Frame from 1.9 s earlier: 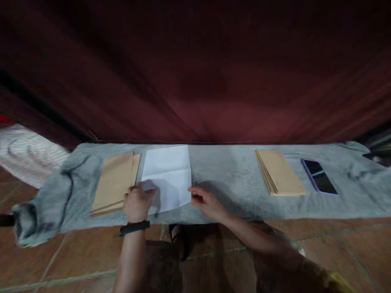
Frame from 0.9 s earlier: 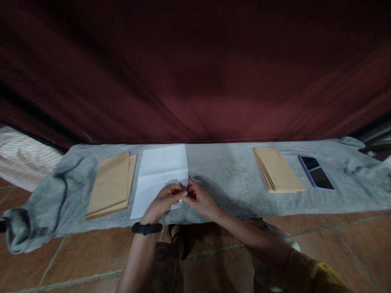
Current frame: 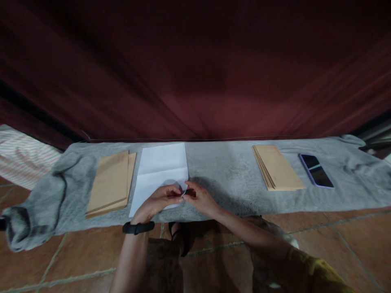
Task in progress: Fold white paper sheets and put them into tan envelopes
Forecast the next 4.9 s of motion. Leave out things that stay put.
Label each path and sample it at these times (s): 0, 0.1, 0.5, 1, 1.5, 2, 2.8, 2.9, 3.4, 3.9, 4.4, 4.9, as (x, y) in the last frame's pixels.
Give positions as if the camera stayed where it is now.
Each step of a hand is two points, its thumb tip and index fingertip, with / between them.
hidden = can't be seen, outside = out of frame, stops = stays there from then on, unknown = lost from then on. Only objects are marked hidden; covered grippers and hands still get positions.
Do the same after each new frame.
white creased paper sheet: (162, 174) (162, 174) (162, 174) (162, 173) (162, 169) (182, 174) (212, 173) (219, 173) (226, 175) stops
left hand: (185, 200)/(181, 198) (183, 200)/(179, 198) (182, 197)/(177, 198) (177, 186)/(172, 188) (176, 181)/(171, 184) (206, 191)/(202, 193) (189, 176)/(189, 175) (190, 178)/(189, 174) (206, 179)/(206, 173) (216, 176)/(219, 170) (228, 187)/(228, 175) (227, 187)/(227, 175)
right hand: (183, 198)/(182, 183) (183, 198)/(182, 183) (184, 197)/(183, 183) (192, 198)/(186, 184) (195, 197)/(187, 190) (210, 171)/(203, 178) (230, 173)/(229, 170) (237, 173)/(236, 170) (245, 179)/(242, 174) (245, 180)/(245, 168) (245, 178)/(243, 169) (230, 187)/(227, 174)

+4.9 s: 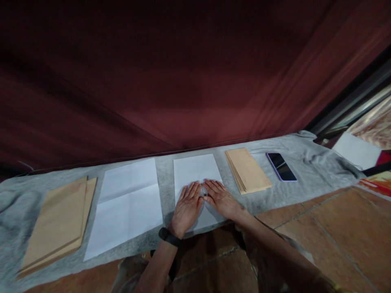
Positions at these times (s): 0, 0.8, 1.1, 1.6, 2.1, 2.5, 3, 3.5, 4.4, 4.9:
left hand: (202, 200)/(202, 186) (182, 197)/(182, 188) (169, 201)/(180, 189) (171, 201)/(182, 190) (174, 207)/(184, 191) (179, 210)/(186, 199) (179, 199)/(180, 205) (180, 194)/(179, 200) (178, 194)/(177, 201) (177, 196)/(177, 201)
right hand: (205, 199)/(202, 185) (221, 193)/(215, 183) (232, 193)/(217, 184) (233, 200)/(218, 189) (231, 198)/(214, 188) (223, 203)/(214, 195) (221, 193)/(217, 192) (219, 188)/(218, 188) (223, 186)/(226, 194) (224, 190)/(224, 194)

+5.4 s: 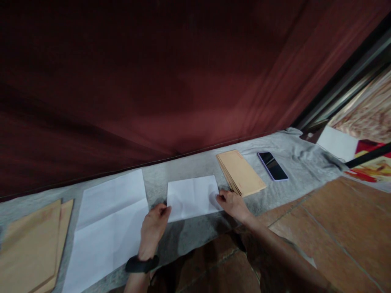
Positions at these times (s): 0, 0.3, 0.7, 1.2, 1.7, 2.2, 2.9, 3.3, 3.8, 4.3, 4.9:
left hand: (169, 208)/(169, 213) (169, 208)/(169, 213) (169, 208)/(169, 213) (170, 208)/(170, 214) (169, 207)/(170, 213) (169, 207)/(169, 213) (170, 207)/(170, 212) (169, 206)/(170, 213) (169, 207)/(169, 211) (169, 207)/(169, 211) (180, 207)/(178, 196)
right hand: (219, 197)/(220, 200) (219, 198)/(220, 200) (220, 198)/(220, 200) (220, 199)/(221, 200) (219, 201)/(207, 188) (219, 205)/(202, 195) (216, 206)/(204, 198) (204, 202)/(205, 192) (202, 203)/(203, 190) (203, 205)/(200, 191) unknown

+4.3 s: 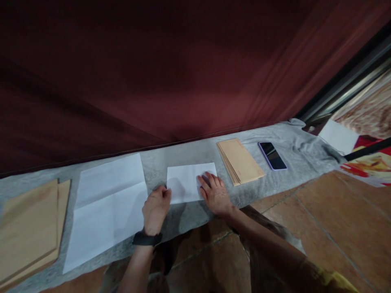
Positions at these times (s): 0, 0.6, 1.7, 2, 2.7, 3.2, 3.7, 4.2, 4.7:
left hand: (168, 191)/(167, 195) (178, 191)/(177, 180) (196, 197)/(197, 182) (194, 196)/(196, 182) (194, 202)/(199, 184) (192, 200)/(196, 184) (192, 197)/(192, 182) (181, 198)/(179, 183) (177, 199)/(172, 184)

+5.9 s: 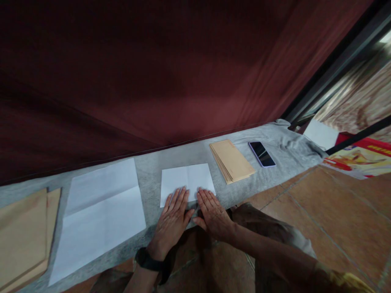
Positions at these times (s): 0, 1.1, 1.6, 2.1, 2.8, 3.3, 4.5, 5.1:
white creased paper sheet: (187, 184) (187, 183) (187, 183) (187, 182) (176, 195) (177, 194) (182, 194) (182, 194)
left hand: (192, 212)/(190, 193) (175, 206)/(179, 197) (172, 210)/(182, 200) (173, 206)/(180, 199) (152, 192)/(152, 190) (186, 206)/(188, 192) (205, 227)/(198, 205) (204, 231)/(198, 208)
right hand: (194, 220)/(197, 195) (210, 204)/(210, 190) (201, 204)/(197, 193) (195, 201)/(190, 192) (190, 198)/(181, 198) (193, 197)/(184, 193) (200, 216)/(197, 196) (203, 205)/(202, 186)

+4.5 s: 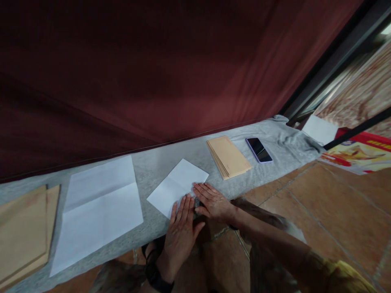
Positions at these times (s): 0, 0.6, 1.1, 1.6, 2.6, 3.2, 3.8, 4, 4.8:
white creased paper sheet: (179, 190) (179, 190) (178, 189) (178, 189) (179, 190) (181, 189) (185, 193) stops
left hand: (201, 221)/(195, 200) (200, 226)/(194, 203) (198, 231)/(190, 208) (188, 238)/(185, 214) (177, 227)/(180, 218) (167, 189)/(162, 180) (168, 190)/(165, 185) (170, 191)/(167, 189) (172, 192)/(168, 194)
right hand: (196, 211)/(193, 191) (200, 201)/(199, 182) (201, 197)/(204, 178) (203, 194)/(206, 177) (204, 192)/(207, 177) (203, 195)/(202, 179) (202, 215)/(191, 198) (202, 215)/(192, 199) (206, 198)/(193, 193)

